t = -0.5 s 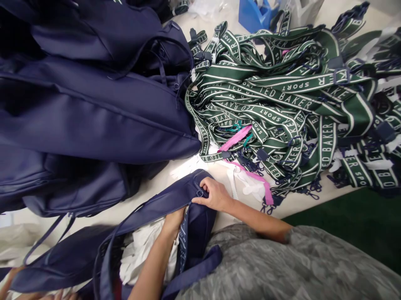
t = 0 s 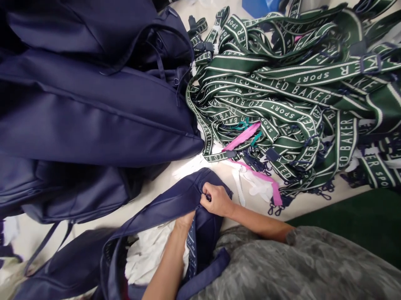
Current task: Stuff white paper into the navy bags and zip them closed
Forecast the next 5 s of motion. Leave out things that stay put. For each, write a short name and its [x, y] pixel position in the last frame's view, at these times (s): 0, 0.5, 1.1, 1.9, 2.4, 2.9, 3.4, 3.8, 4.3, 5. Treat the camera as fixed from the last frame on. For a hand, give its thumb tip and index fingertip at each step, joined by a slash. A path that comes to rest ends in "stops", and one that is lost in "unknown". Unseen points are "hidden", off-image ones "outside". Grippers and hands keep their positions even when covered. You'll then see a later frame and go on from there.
navy bag with handles: [166, 238] [164, 244] [166, 264] [176, 245] [164, 299] [167, 273] [168, 277] [170, 274] [169, 271] outside
crumpled white stuffing paper: [153, 251] [154, 243] [168, 247] [168, 247] [168, 247] [169, 245] [168, 247] [162, 238] stops
right hand: [205, 196]/[206, 196] [210, 192]/[212, 191] [202, 205]/[198, 197] [142, 248]/[130, 251] [124, 276]/[130, 260] [215, 221]/[212, 206] [221, 208]/[217, 202] [220, 200]/[221, 203] [212, 198]/[215, 204] [168, 285]/[176, 271]

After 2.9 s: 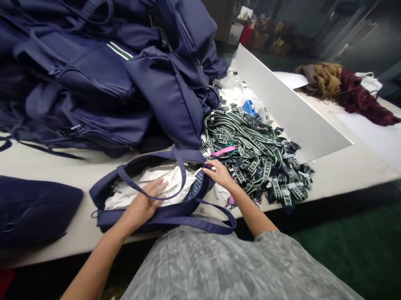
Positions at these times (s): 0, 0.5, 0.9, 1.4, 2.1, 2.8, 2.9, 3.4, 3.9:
navy bag with handles: [154, 192] [157, 190] [158, 191] [156, 191] [142, 199] [152, 191] [154, 188] [157, 192] [164, 188]
crumpled white stuffing paper: [150, 187] [154, 184] [147, 181] [147, 181] [147, 181] [137, 189] [138, 184] [150, 185] [156, 184]
left hand: [164, 197]/[168, 182] [173, 211]/[178, 189] [169, 204]/[168, 200] [161, 191]/[158, 187] [161, 204]/[162, 204] [180, 182]/[183, 176] [181, 180]/[185, 174] [193, 179]/[194, 178] [203, 173]/[201, 170]
right hand: [204, 169]/[204, 164] [207, 169]/[205, 166] [208, 167]/[208, 167] [206, 160]/[208, 161] [186, 163]/[191, 162] [198, 164]/[198, 164] [198, 161]/[198, 162] [201, 154]/[199, 158] [215, 159]/[207, 162]

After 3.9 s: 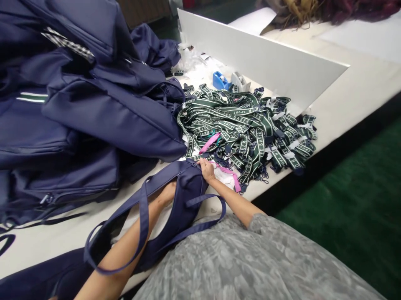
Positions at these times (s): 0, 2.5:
crumpled white stuffing paper: [145, 218] [143, 227]
left hand: [191, 183]/[189, 178] [152, 195]/[157, 192]

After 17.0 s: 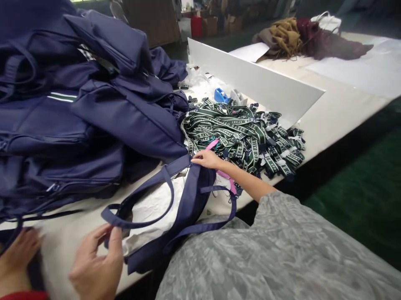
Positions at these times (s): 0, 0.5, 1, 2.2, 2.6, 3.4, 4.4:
navy bag with handles: [166, 212] [171, 209] [165, 216] [170, 202] [170, 201] [167, 202] [178, 202]
crumpled white stuffing paper: [154, 212] [154, 212] [154, 212] [161, 200] [150, 197] [138, 207] [138, 207]
left hand: [119, 226]/[116, 221] [135, 204]/[136, 196] [142, 224]/[146, 210] [181, 212]/[181, 214] [168, 195]/[167, 196] [167, 189]/[166, 192] unknown
right hand: [192, 161]/[194, 161] [189, 168]/[195, 165] [184, 171]/[193, 170] [189, 167]/[198, 168] [187, 163]/[192, 164] [177, 179]/[181, 176] [204, 170]/[197, 164]

